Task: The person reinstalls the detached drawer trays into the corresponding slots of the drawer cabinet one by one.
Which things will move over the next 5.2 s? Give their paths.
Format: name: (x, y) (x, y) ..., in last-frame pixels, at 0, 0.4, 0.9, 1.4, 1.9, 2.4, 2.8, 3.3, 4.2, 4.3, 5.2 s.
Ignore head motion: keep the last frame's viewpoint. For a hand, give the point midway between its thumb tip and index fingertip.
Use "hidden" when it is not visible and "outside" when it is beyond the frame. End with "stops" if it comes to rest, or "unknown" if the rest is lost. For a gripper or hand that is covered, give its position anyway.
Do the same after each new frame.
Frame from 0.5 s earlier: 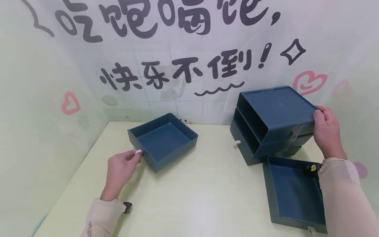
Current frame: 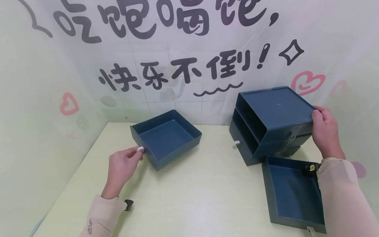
dark blue drawer tray with white pull tab: (166, 139) (170, 137) (177, 135) (183, 136) (188, 135) (195, 135) (201, 135) (210, 137) (216, 139) (218, 139) (221, 139)
left hand: (138, 149) (140, 148) (146, 146) (151, 147) (157, 146) (163, 145) (168, 145) (176, 146) (184, 148) (185, 148) (188, 146)

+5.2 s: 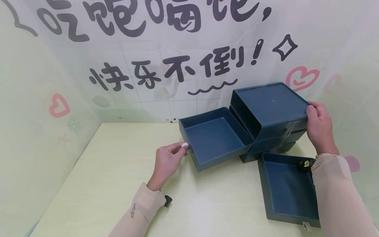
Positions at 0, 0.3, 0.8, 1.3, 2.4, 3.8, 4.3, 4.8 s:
dark blue drawer tray with white pull tab: (216, 138) (216, 138) (217, 137) (218, 137) (220, 135) (223, 134) stops
left hand: (182, 146) (183, 145) (184, 144) (186, 143) (189, 140) (193, 136) (194, 137) (197, 136)

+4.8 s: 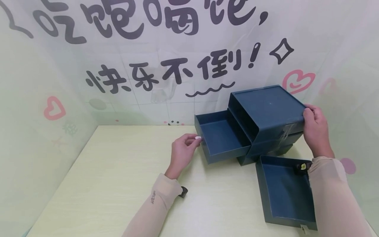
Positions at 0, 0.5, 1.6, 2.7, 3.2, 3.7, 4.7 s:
dark blue drawer tray with white pull tab: (223, 136) (224, 136) (227, 135) (230, 134) stops
left hand: (195, 138) (196, 137) (205, 137) (210, 136) stops

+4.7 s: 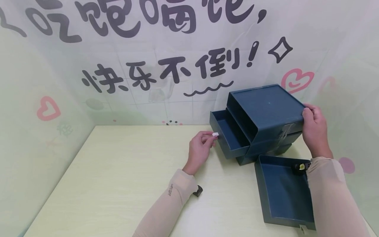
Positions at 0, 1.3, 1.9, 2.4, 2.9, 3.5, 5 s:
left hand: (209, 135) (209, 133) (212, 133) (215, 134) (217, 133) (220, 133) (226, 134)

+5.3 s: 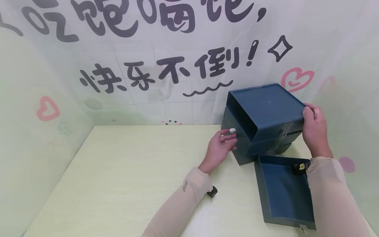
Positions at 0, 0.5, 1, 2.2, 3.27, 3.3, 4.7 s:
dark blue drawer tray with white pull tab: (289, 192) (289, 192) (289, 192) (291, 192) (290, 193) (290, 193) (280, 200)
left hand: (228, 135) (231, 139) (250, 178) (265, 211) (270, 220) (270, 221) (250, 226)

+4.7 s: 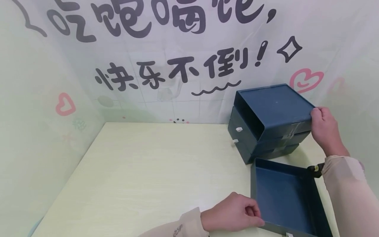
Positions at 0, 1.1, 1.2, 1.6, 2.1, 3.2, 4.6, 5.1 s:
dark blue drawer tray with white pull tab: (287, 199) (276, 200) (274, 200) (269, 198) (265, 197) (240, 192) (215, 177) (214, 177)
left hand: (256, 223) (245, 226) (244, 225) (238, 225) (234, 224) (202, 207) (172, 166) (173, 174)

